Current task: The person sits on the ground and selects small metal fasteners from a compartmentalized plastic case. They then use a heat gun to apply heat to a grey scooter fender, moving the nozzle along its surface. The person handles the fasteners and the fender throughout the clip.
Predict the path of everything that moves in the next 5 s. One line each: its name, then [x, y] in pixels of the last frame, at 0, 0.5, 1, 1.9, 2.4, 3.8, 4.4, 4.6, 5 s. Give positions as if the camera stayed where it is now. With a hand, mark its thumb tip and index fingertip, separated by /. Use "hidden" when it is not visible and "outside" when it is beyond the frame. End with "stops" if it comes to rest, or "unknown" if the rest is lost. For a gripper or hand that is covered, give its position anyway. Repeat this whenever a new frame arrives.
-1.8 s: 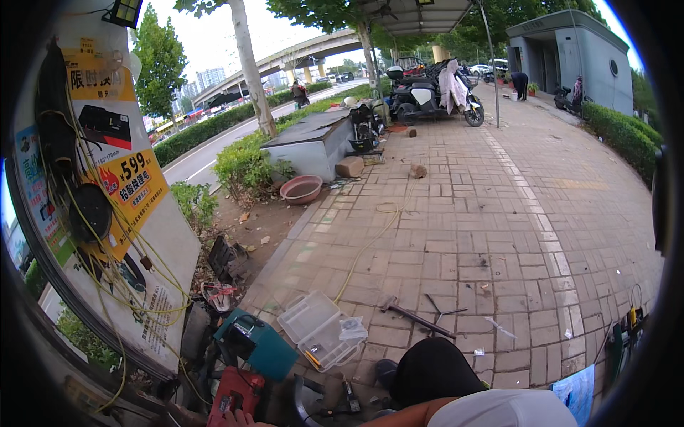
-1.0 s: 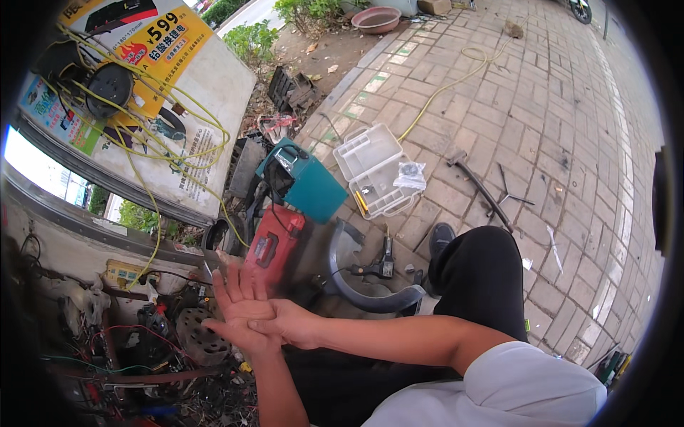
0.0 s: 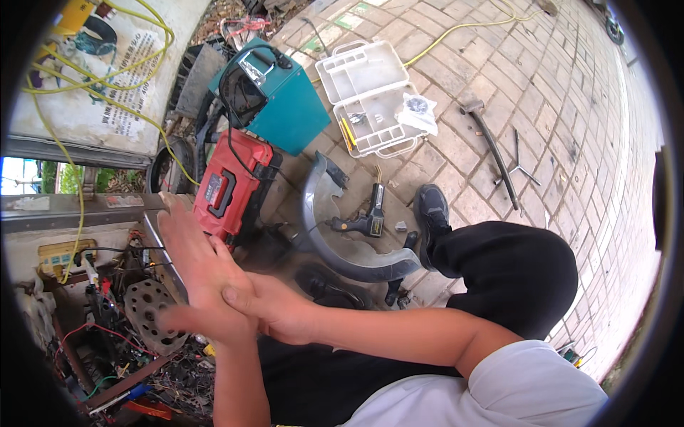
small silver metal fastener: hidden hidden hidden hidden [387, 104] [375, 170] [372, 171] [371, 171] hidden
left hand: [148, 315]/[163, 215] [216, 270]/[237, 276] [263, 310]/[273, 313] [287, 313]/[289, 311] [308, 304]/[313, 302] [368, 172]/[371, 170] [363, 171]/[365, 169] [347, 173]/[353, 171] [298, 293]/[308, 302]
right hand: [226, 281]/[206, 289] [333, 150]/[336, 167] [406, 100]/[412, 98] [380, 103]/[380, 101] [384, 98]/[382, 103] [380, 166]/[379, 169] [373, 168]/[370, 164] [370, 155]/[370, 151] [360, 124]/[349, 116]

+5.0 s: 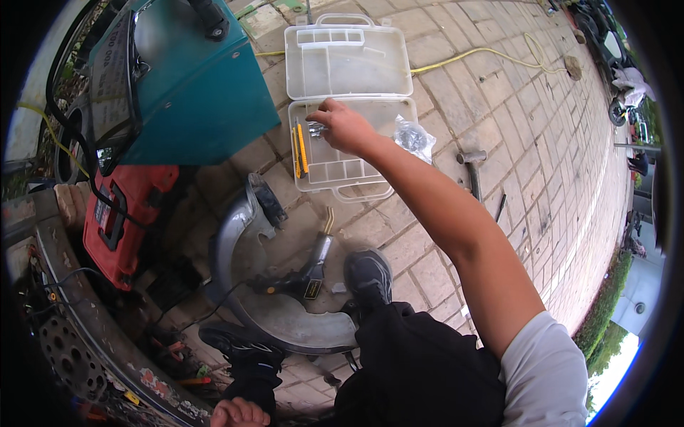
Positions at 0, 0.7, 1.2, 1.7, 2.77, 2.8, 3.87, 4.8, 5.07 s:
bunch of silver metal tips: [316, 130] [315, 138] [317, 135] [320, 129] [332, 131] [331, 130] [353, 76] stops
left hand: [222, 407]/[235, 416] [248, 392]/[260, 404] [252, 393]/[263, 404] stops
right hand: [321, 136]/[310, 118] [319, 143]/[316, 126] [320, 143]/[320, 129] [331, 134]/[328, 126] [334, 128]/[326, 127] [335, 127]/[325, 126] [327, 151]/[327, 141] [335, 154]/[337, 151] [331, 151]/[338, 150]

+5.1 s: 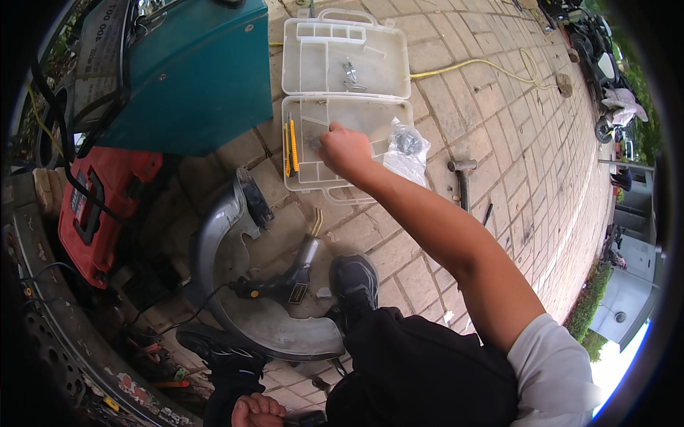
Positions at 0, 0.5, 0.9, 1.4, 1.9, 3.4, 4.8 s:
right hand: [322, 151]/[329, 149] [329, 149]/[329, 143] [331, 143]/[331, 141] [351, 158]/[349, 155] [362, 176]/[362, 167] [327, 152]/[328, 149] [327, 146]/[329, 145]

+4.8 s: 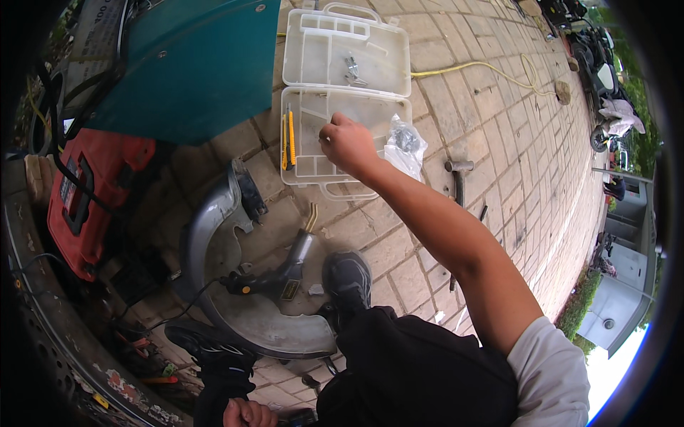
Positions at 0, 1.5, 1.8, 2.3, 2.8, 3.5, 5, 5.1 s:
right hand: [324, 140]/[327, 139] [319, 130]/[318, 130] [327, 147]/[329, 145] [322, 150]/[322, 150] [319, 141]/[320, 140] [311, 129]/[311, 127] [326, 105]/[328, 103] [322, 101]/[323, 99]

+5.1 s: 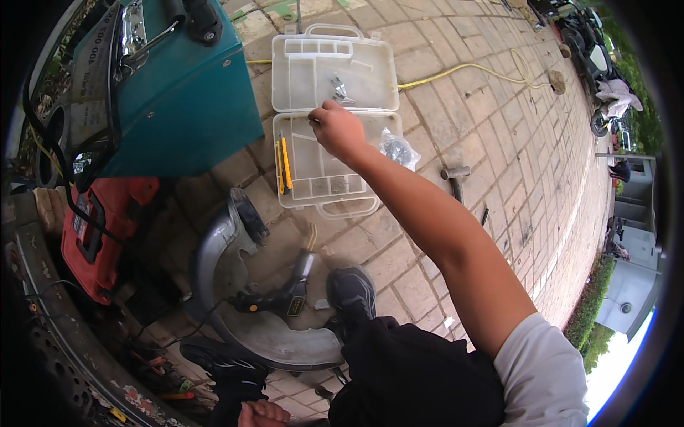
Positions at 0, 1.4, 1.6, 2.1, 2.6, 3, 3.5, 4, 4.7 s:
right hand: [313, 124]/[314, 121] [331, 191]/[333, 187] [330, 189]/[331, 185] [320, 121]/[319, 120] [316, 117]/[315, 117] [310, 117]/[309, 114] [308, 124]/[308, 121] [309, 124]/[306, 124] [325, 177]/[324, 172]

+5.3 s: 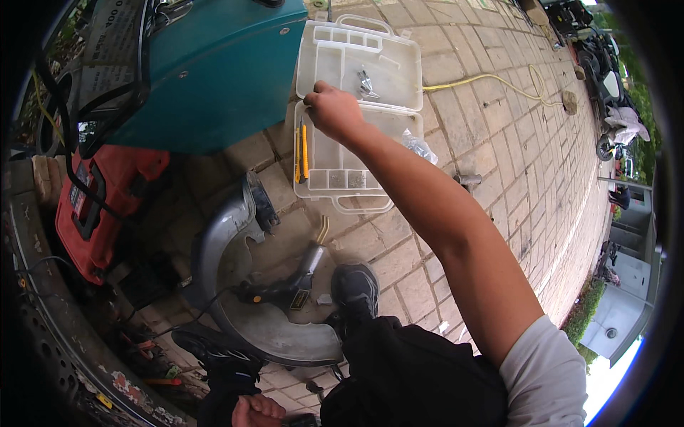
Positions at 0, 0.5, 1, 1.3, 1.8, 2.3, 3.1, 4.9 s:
bunch of silver metal tips: [367, 84] [367, 84] [367, 84] [362, 79] [338, 127] [326, 154] stops
left hand: [241, 396]/[255, 411] [240, 396]/[254, 411] [259, 402]/[262, 398] stops
right hand: [316, 109]/[312, 108] [327, 142]/[332, 139] [369, 100]/[377, 95] [356, 92]/[367, 85] [334, 136]/[337, 136] [333, 147]/[332, 141] [327, 152]/[320, 148] [342, 163]/[325, 158]

